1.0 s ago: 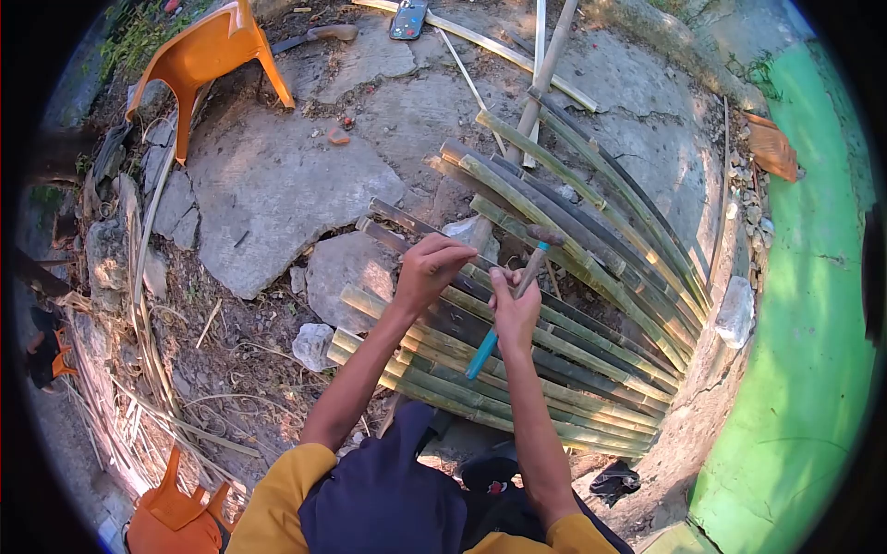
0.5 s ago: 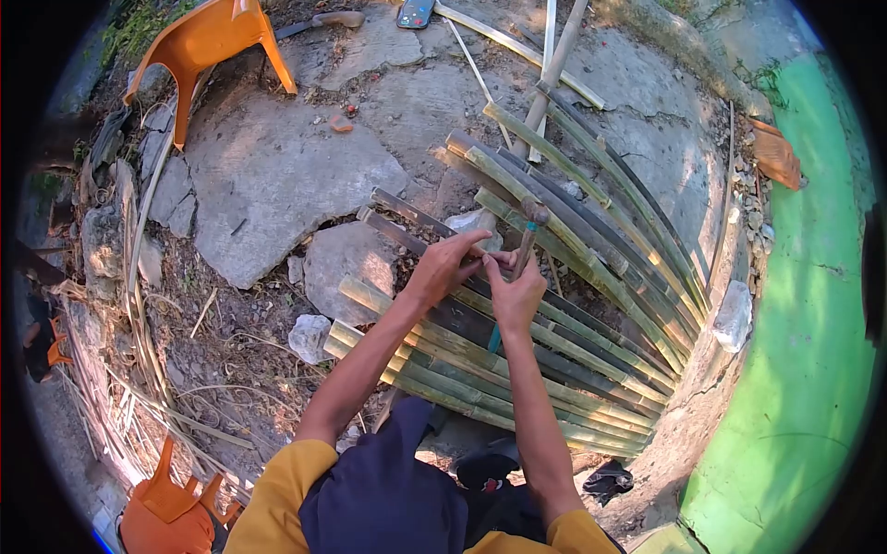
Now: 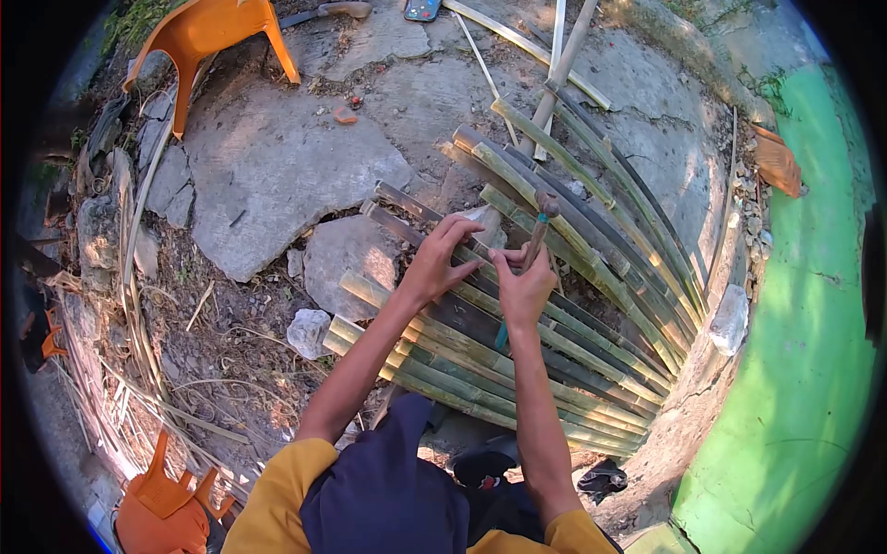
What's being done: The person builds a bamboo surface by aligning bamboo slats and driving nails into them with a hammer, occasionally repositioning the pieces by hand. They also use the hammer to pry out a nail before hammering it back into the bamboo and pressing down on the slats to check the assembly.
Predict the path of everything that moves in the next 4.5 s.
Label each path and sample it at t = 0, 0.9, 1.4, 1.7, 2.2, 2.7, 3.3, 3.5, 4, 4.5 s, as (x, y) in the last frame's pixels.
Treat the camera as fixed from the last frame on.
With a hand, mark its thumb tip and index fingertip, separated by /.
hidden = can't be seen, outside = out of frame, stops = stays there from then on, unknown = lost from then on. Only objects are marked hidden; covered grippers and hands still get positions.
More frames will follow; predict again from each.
hammer with teal handle: (528, 266) (523, 260) (520, 258) (520, 257) (529, 262) (525, 260) (524, 260) (526, 265) (506, 303) (508, 303)
left hand: (479, 260)/(481, 222) (483, 253)/(481, 239) (483, 250)/(480, 242) (484, 253)/(482, 240) (472, 245)/(479, 221) (473, 237)/(478, 224) (481, 251)/(479, 241) stops
right hand: (495, 246)/(518, 243) (490, 243)/(513, 240) (486, 245)/(509, 244) (487, 244)/(509, 243) (497, 243)/(519, 245) (492, 241)/(513, 239) (490, 243)/(512, 242) (505, 245)/(518, 246) (501, 300)/(508, 281) (503, 299)/(511, 280)

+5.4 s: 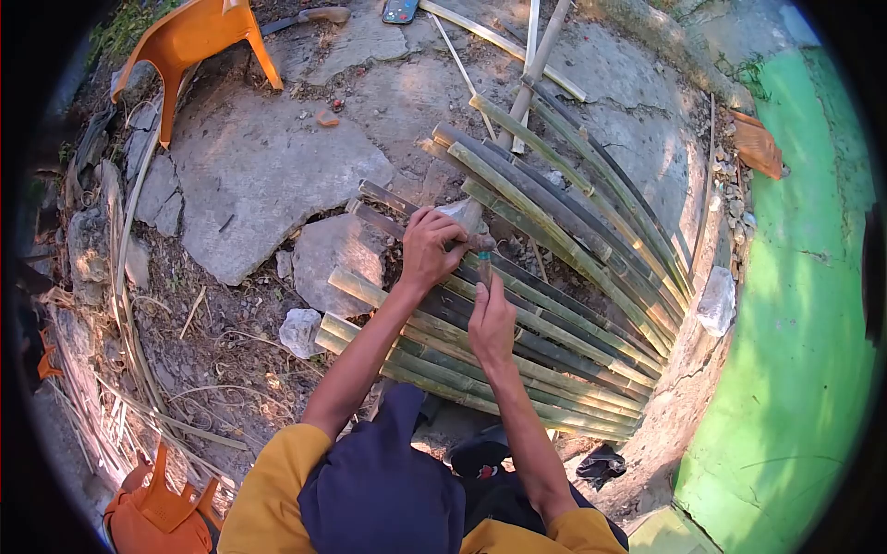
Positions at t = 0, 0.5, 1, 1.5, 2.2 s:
left hand: (463, 238)/(462, 237) (464, 239)/(463, 237) (465, 240)/(463, 237) (465, 239)/(461, 237) (452, 238)/(451, 219)
right hand: (483, 282)/(486, 265) (481, 281)/(480, 270) (483, 280)/(485, 275) (475, 281)/(481, 284) (491, 286)/(489, 279)

